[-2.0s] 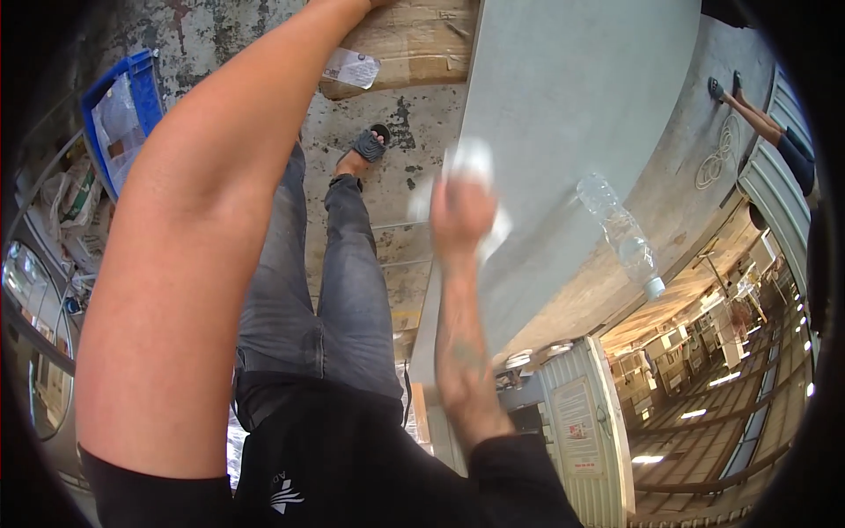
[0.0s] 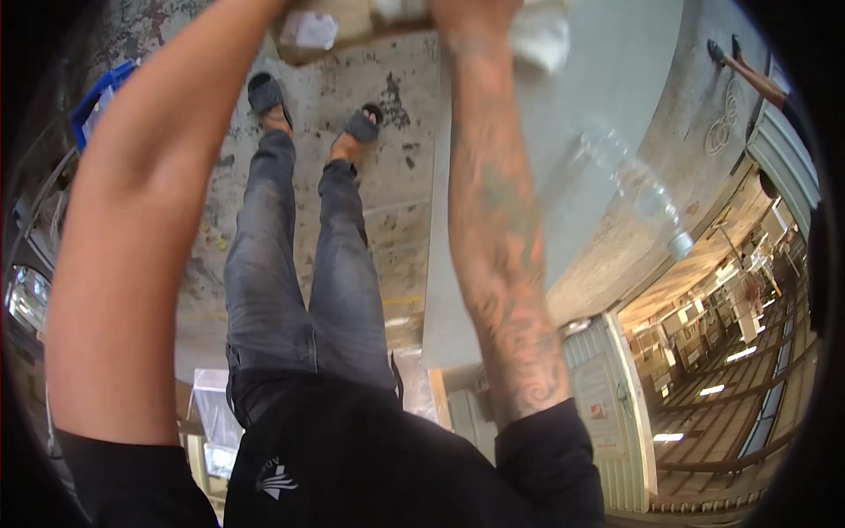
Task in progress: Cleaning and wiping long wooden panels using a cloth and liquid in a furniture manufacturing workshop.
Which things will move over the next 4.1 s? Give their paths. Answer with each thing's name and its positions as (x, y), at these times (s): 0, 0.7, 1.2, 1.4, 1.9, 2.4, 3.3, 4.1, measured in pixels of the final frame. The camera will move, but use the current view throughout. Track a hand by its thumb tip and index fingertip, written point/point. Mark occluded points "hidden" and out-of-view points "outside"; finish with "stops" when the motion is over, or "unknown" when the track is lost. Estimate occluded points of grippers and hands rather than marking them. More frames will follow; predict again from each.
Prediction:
white cloth rag: (528, 33) (465, 59) outside hidden hidden hidden hidden (456, 60)
right hand: outside (430, 51)/(435, 24) outside unknown

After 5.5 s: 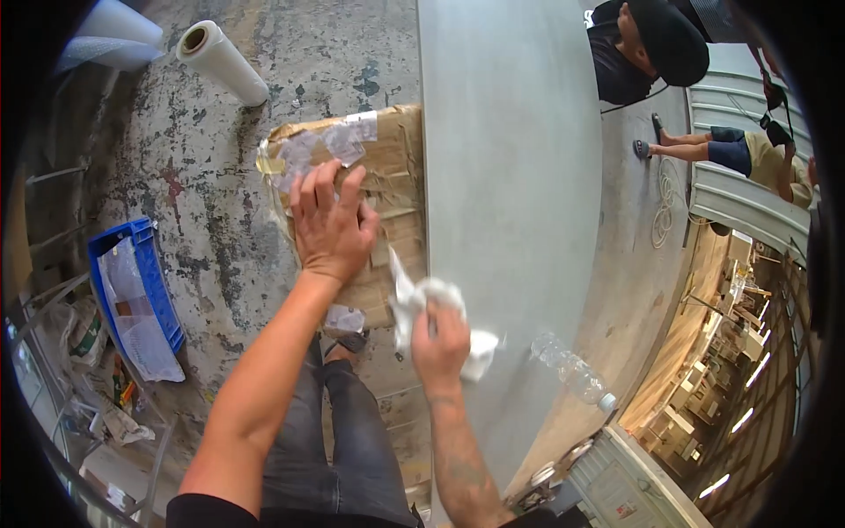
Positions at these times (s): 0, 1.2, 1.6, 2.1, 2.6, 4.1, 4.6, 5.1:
white cloth rag: (440, 314) (431, 143) (440, 404) (494, 127) hidden (435, 458) (424, 498) (421, 492)
left hand: (361, 206)/(360, 168) (355, 217)/(353, 179) (363, 194)/(360, 162) (363, 204)/(365, 172) (368, 205)/(367, 174) (338, 163)/(318, 131) (460, 436)/(477, 436) (457, 473)/(471, 474)
right hand: (426, 315)/(428, 306) (414, 136)/(416, 133) (427, 401)/(428, 396) (422, 51)/(425, 51) (416, 33)/(422, 32) (419, 458)/(422, 458) (419, 506)/(419, 505) (424, 499)/(419, 495)

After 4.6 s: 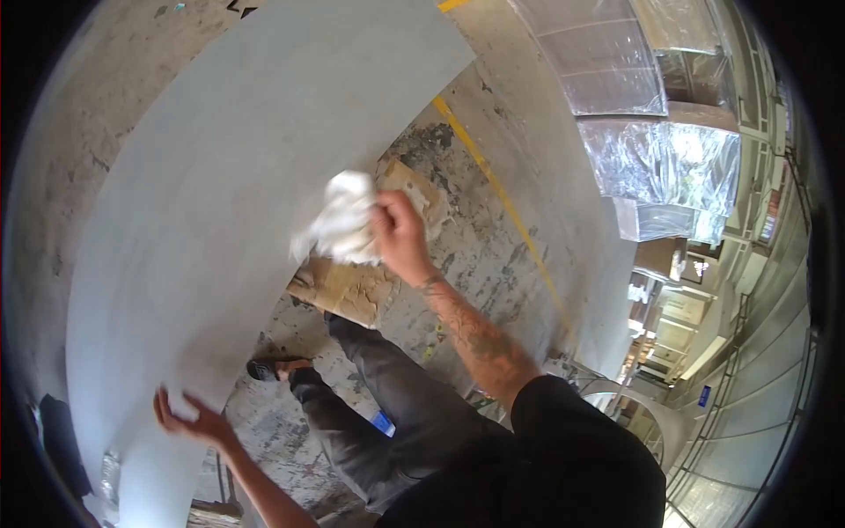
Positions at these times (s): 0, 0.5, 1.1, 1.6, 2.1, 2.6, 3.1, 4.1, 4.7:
white cloth rag: (343, 222) (378, 147) (399, 62) (437, 57) (406, 7) outside outside outside outside
left hand: (179, 393)/(159, 391) (240, 224)/(221, 196) (197, 249)/(169, 241) (238, 192)/(216, 192) (282, 195)/(251, 192) (287, 205)/(252, 204) (347, 184)/(329, 215) (365, 151)/(349, 174) (372, 121)/(353, 144)
right hand: (372, 213)/(372, 211) (396, 128)/(392, 137) (408, 75)/(397, 83) (443, 52)/(435, 60) outside/(396, 8) outside/(401, 8) outside outside outside

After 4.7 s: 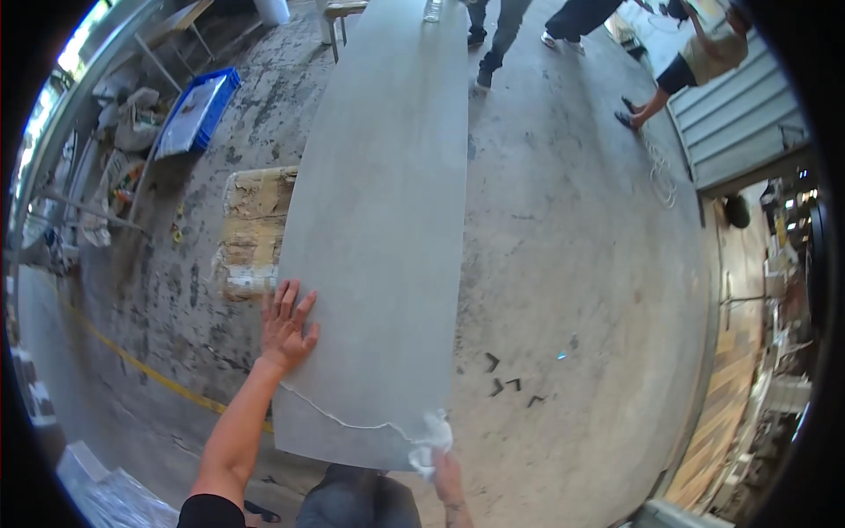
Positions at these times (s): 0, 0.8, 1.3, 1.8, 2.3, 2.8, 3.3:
white cloth rag: (430, 441) (435, 414) (431, 423) (441, 373) (438, 378) (422, 446) (425, 310)
left hand: (313, 323)/(312, 291) (334, 317)/(323, 293) (331, 316)/(316, 292) (331, 312)/(315, 289) (330, 308)/(313, 284) (331, 308)/(313, 284) (313, 323)/(298, 299)
right hand: (436, 448)/(429, 450) (448, 417)/(437, 410) (442, 423)/(433, 421) (445, 391)/(448, 378) (447, 389)/(445, 384) (436, 452)/(431, 440) (433, 326)/(427, 327)

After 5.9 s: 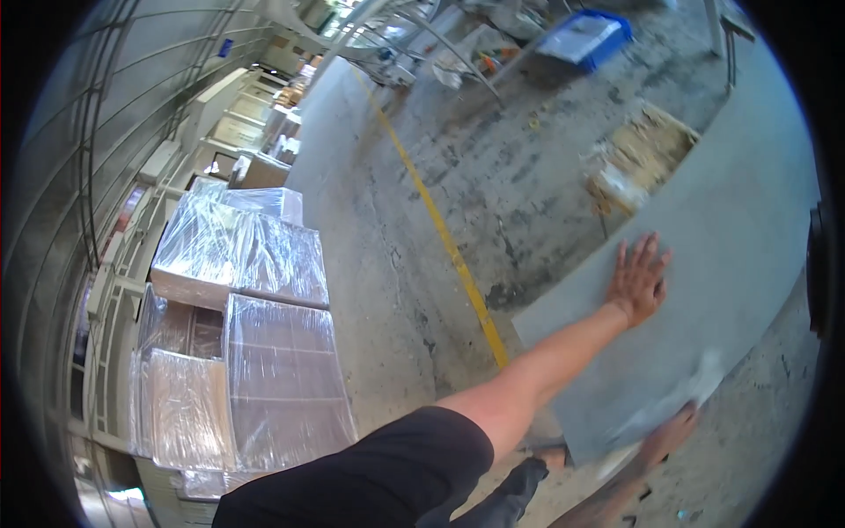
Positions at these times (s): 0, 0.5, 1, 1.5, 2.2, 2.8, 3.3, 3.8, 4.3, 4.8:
white cloth rag: (667, 412) (589, 438) (628, 415) (661, 391) (666, 383) (695, 364) (577, 441) (756, 310) (772, 314) (667, 392)
left hand: (662, 280)/(668, 245) (651, 254)/(657, 229) (644, 245)/(647, 219) (659, 252)/(660, 221) (649, 245)/(653, 219) (649, 256)/(653, 228) (650, 264)/(657, 235) (645, 268)/(657, 239) (662, 274)/(674, 242) (635, 273)/(646, 239)
right hand: (694, 402)/(688, 398) (592, 449)/(601, 437) (741, 326)/(730, 322) (690, 392)/(681, 395) (686, 382)/(676, 380) (760, 315)/(745, 313) (601, 446)/(605, 436) (784, 279)/(772, 278) (800, 297)/(792, 287) (677, 393)/(676, 385)

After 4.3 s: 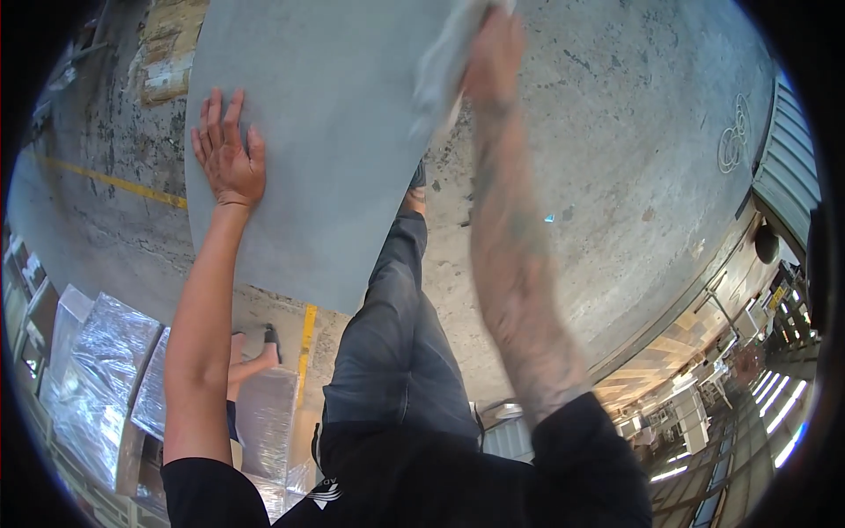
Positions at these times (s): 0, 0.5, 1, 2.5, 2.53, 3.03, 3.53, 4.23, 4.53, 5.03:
white cloth rag: (452, 59) (361, 212) outside (372, 198) (369, 207) (466, 2) outside outside outside outside
left hand: (255, 126)/(241, 89) (225, 157)/(209, 121) (230, 140)/(212, 109) outside outside outside outside outside (323, 0)/outside outside
right hand: (504, 20)/(478, 12) (372, 207)/(371, 193) (464, 0)/(446, 7) (375, 202)/(381, 183) (376, 196)/(379, 180) outside outside outside outside unknown

